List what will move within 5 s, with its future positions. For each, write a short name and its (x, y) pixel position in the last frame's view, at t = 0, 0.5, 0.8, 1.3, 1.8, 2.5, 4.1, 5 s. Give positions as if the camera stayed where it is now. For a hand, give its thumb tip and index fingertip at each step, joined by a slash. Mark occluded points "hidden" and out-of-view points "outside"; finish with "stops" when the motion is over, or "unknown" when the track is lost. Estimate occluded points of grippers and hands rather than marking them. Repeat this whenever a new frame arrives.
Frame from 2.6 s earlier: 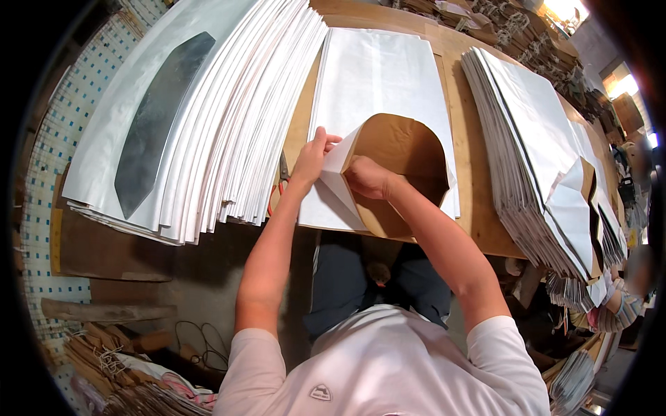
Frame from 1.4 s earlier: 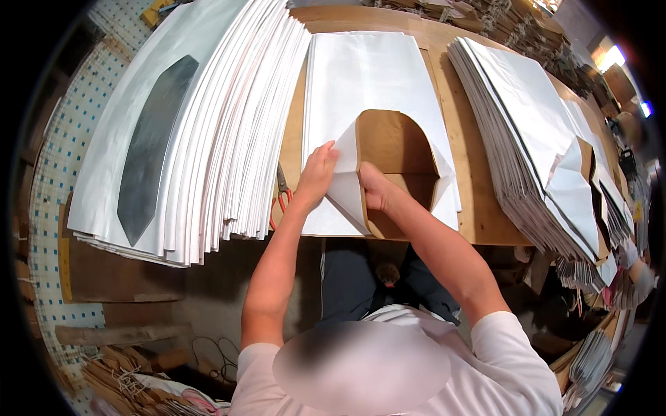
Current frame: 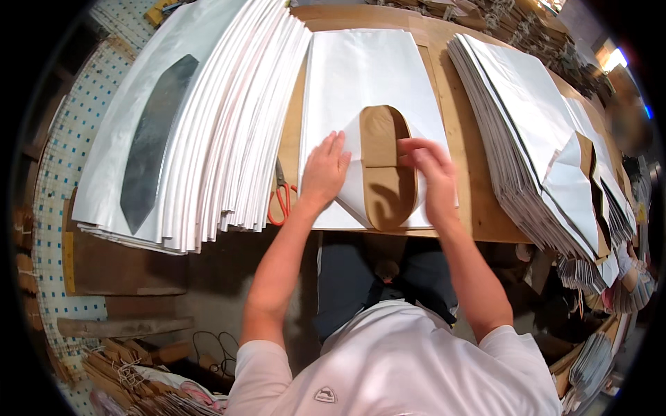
right hand: (418, 147)/(408, 141) (410, 153)/(422, 134) (410, 154)/(423, 135) (409, 156)/(422, 135) (407, 157)/(421, 135) (323, 230)/(333, 200) (380, 165)/(378, 149) (424, 154)/(428, 134)

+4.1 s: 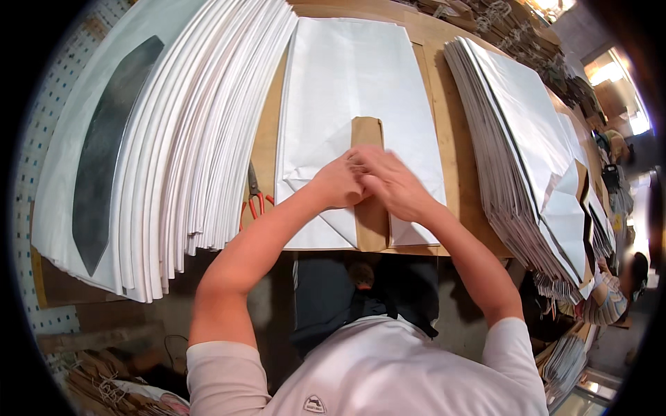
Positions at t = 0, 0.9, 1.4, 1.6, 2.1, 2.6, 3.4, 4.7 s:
white paper bag with brown lining: (359, 127) (355, 123) (364, 124) (360, 126) (358, 118) (353, 120) (353, 122) (399, 138)
flat metal plate with pointed ends: (105, 149) (105, 149) (105, 149) (105, 149) (105, 149) (105, 149) (105, 149) (392, 180)
left hand: (378, 184)/(389, 167) (376, 176)/(384, 146) (304, 163)/(295, 151) (282, 169)/(283, 168) (291, 161)/(294, 160) (286, 167)/(290, 157) (290, 163)/(286, 161) (337, 220)/(338, 180)
right hand: (365, 179)/(362, 159) (408, 163)/(414, 141) (416, 159)/(423, 139) (391, 164)/(391, 151) (328, 159)/(314, 163) (321, 171)/(311, 170) (377, 171)/(363, 161) (429, 235)/(440, 213)

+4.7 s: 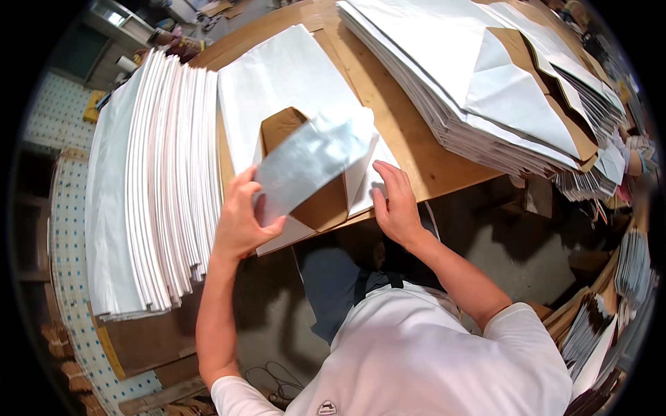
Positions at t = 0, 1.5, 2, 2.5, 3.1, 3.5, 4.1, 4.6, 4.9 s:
left hand: (280, 215)/(260, 185) (272, 200)/(265, 185) (272, 200)/(266, 185) (267, 193)/(270, 179) (266, 192)/(268, 180) (267, 193)/(267, 180) (266, 196)/(266, 183) (282, 206)/(278, 189) (283, 215)/(279, 190)
right hand: (380, 191)/(378, 165) (349, 178)/(360, 153) (351, 175)/(360, 149) (362, 164)/(359, 147) (364, 164)/(361, 145) (364, 165)/(359, 145) (363, 168)/(359, 150) (380, 164)/(353, 158) (379, 166)/(353, 159)

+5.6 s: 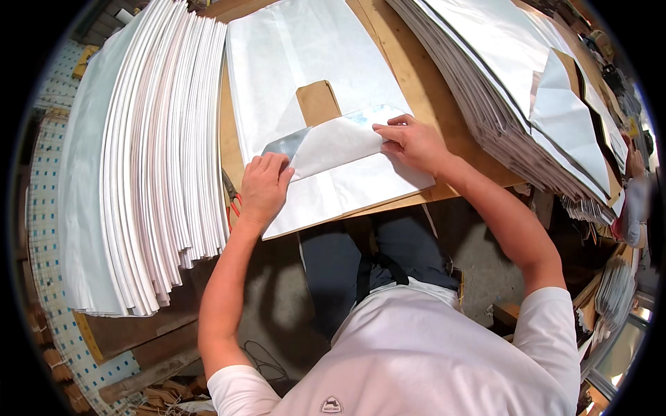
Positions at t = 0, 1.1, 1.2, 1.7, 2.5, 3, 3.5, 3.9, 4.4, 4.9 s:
left hand: (291, 170)/(288, 160) (301, 164)/(305, 148) (304, 162)/(307, 146) (307, 158)/(308, 144) (309, 157)/(315, 137) (310, 159)/(315, 138) (312, 156)/(314, 137) (317, 151)/(319, 135) (317, 149)/(320, 135) (309, 150)/(299, 123)
right hand: (389, 148)/(375, 132) (379, 145)/(370, 132) (380, 145)/(370, 131) (413, 142)/(394, 119) (380, 141)/(398, 137) (345, 146)/(339, 118) (359, 141)/(362, 113) (363, 138)/(366, 110) (363, 136)/(366, 111) (362, 132)/(361, 93)

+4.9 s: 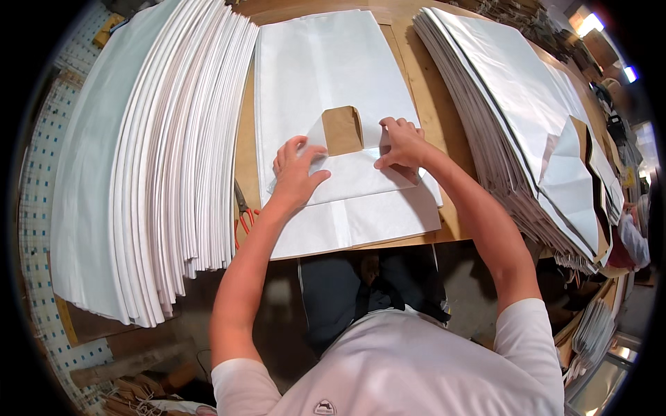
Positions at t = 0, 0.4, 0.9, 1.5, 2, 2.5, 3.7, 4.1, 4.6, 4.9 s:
white paper bag with brown lining: (338, 125) (339, 125) (344, 126) (342, 126) (346, 125) (346, 126) (355, 118) (345, 112) (355, 111) (359, 114)
left hand: (324, 174)/(319, 147) (317, 176)/(320, 146) (313, 181)/(328, 167) (347, 184)/(351, 158) (342, 189)/(345, 166) (337, 193)/(336, 166) (306, 177)/(302, 154) (309, 171)/(302, 148) (334, 168)/(331, 144) (309, 173)/(304, 150)
right hand: (378, 166)/(382, 126) (385, 166)/(378, 142) (390, 175)/(383, 160) (394, 180)/(386, 164) (324, 166)/(327, 146) (386, 157)/(395, 133) (376, 159)/(385, 136) (340, 158)/(349, 135) (350, 161)/(359, 134) (362, 164)/(376, 136)

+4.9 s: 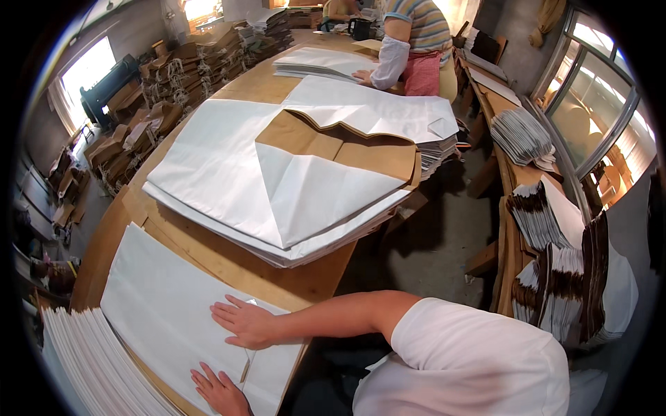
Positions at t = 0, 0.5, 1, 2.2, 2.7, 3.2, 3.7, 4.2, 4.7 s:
left hand: (219, 375)/(201, 365) (219, 375)/(203, 363) (217, 374)/(202, 364) (216, 374)/(202, 364) (216, 372)/(201, 363) (221, 371)/(203, 362) (220, 371)/(204, 363) (225, 362)/(213, 348) (224, 387)/(210, 377)

